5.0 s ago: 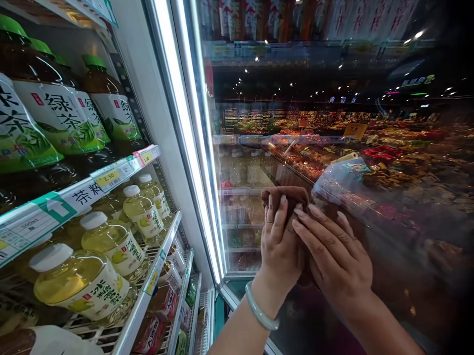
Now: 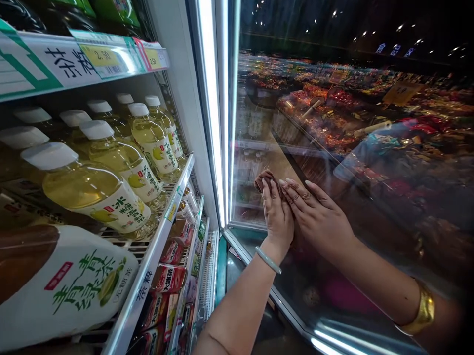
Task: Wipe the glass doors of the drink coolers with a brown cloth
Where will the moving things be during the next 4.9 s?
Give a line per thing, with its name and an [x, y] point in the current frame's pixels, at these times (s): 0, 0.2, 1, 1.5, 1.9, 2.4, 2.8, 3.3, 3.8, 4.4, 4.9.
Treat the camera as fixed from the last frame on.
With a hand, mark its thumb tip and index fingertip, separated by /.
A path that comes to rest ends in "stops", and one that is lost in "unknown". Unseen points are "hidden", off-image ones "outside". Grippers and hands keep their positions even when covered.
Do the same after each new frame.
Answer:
brown cloth: hidden [284, 204] [315, 233] [322, 224] [325, 217] [321, 234] [345, 248] [390, 272] [405, 304] outside [455, 339]
right hand: [294, 212]/[275, 194] [303, 218]/[280, 201] [346, 259]/[345, 239] [349, 245]/[353, 226] [351, 240]/[345, 222] [347, 232]/[340, 215] [397, 268]/[399, 251] [441, 308]/[462, 293] outside outside outside

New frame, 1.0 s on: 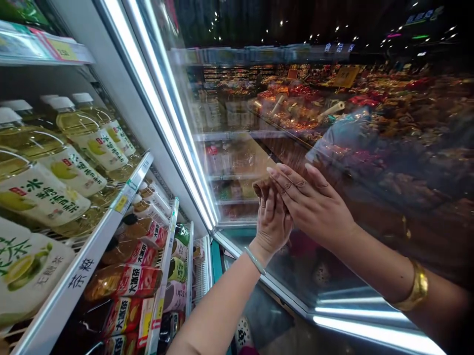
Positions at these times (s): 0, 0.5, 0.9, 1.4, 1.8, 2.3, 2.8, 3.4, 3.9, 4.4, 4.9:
brown cloth: [265, 193] [270, 184] [268, 175] [274, 195] [293, 199] [329, 207] [350, 233] [398, 236] [393, 250] [350, 232] [342, 243]
left hand: [287, 208]/[276, 188] [282, 199]/[283, 184] [282, 186]/[274, 168] [280, 184]/[278, 169] [313, 191]/[326, 177] [344, 202]/[369, 188] [384, 236]/[431, 231] [426, 242]/outside [440, 262]/outside [366, 237]/[406, 232] [352, 241]/[380, 239]
right hand: [286, 203]/[271, 179] [291, 192]/[279, 169] [292, 188]/[278, 171] [289, 183]/[278, 169] [330, 200]/[323, 182] [367, 221]/[370, 199] [425, 239]/[452, 212] outside outside [407, 255]/[436, 237] [379, 251]/[407, 244]

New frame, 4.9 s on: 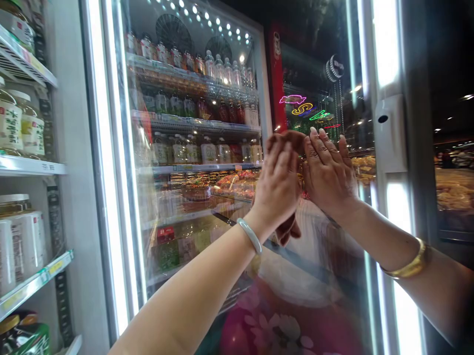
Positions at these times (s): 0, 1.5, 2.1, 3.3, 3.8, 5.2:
brown cloth: [286, 182] [292, 181] [269, 217] [227, 213] [207, 195] [163, 229]
left hand: [290, 174]/[294, 146] [248, 181]/[244, 158] [234, 187]/[230, 164] [198, 193]/[195, 173] [180, 196]/[178, 177] [157, 221]/[152, 204]
right hand: [308, 164]/[305, 134] [281, 174]/[277, 148] [256, 197]/[237, 182] [210, 199]/[191, 185] [193, 186]/[184, 173] [149, 219]/[143, 207]

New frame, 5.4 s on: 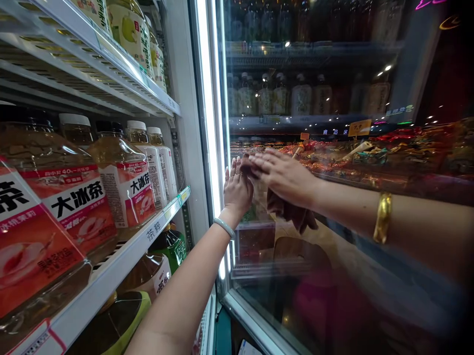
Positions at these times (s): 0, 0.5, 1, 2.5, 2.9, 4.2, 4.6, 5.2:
brown cloth: [278, 192] [279, 196] [260, 204] [424, 322] outside outside outside outside
left hand: [248, 178]/[245, 159] [249, 205]/[245, 187] [247, 214]/[244, 196] [343, 283]/[340, 255] [380, 306]/[378, 272] outside outside outside
right hand: [258, 176]/[245, 165] [265, 189]/[256, 175] [255, 211]/[249, 199] [417, 328]/[398, 295] outside outside unknown

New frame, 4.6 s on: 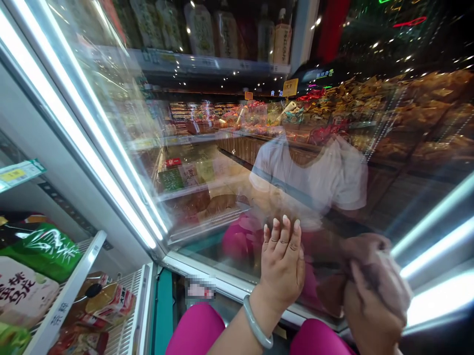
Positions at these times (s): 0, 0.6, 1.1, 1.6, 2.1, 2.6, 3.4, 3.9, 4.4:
brown cloth: [357, 257] [372, 258] [320, 247] [296, 239] [254, 239] [233, 238] [221, 230] [211, 230] [210, 232]
left hand: [292, 250]/[298, 225] [289, 252]/[294, 228] [282, 257]/[287, 232] [260, 250]/[261, 226] [234, 241]/[228, 220] [219, 240]/[213, 219] [210, 237]/[204, 219] [198, 230]/[192, 212] [200, 237]/[191, 216]

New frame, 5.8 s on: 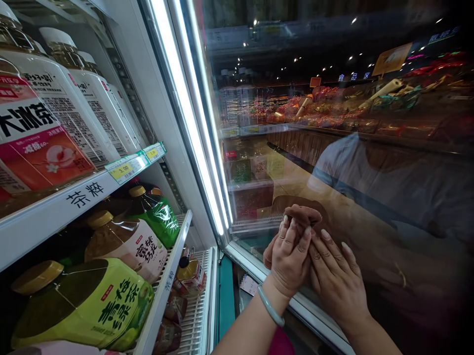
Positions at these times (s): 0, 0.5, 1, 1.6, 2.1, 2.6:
brown cloth: [298, 229] [288, 226] [264, 215] [242, 207] [231, 208] hidden
left hand: [301, 242]/[304, 225] [291, 239]/[294, 224] [267, 223]/[268, 207] [253, 212]/[247, 196] [236, 205]/[224, 189] unknown

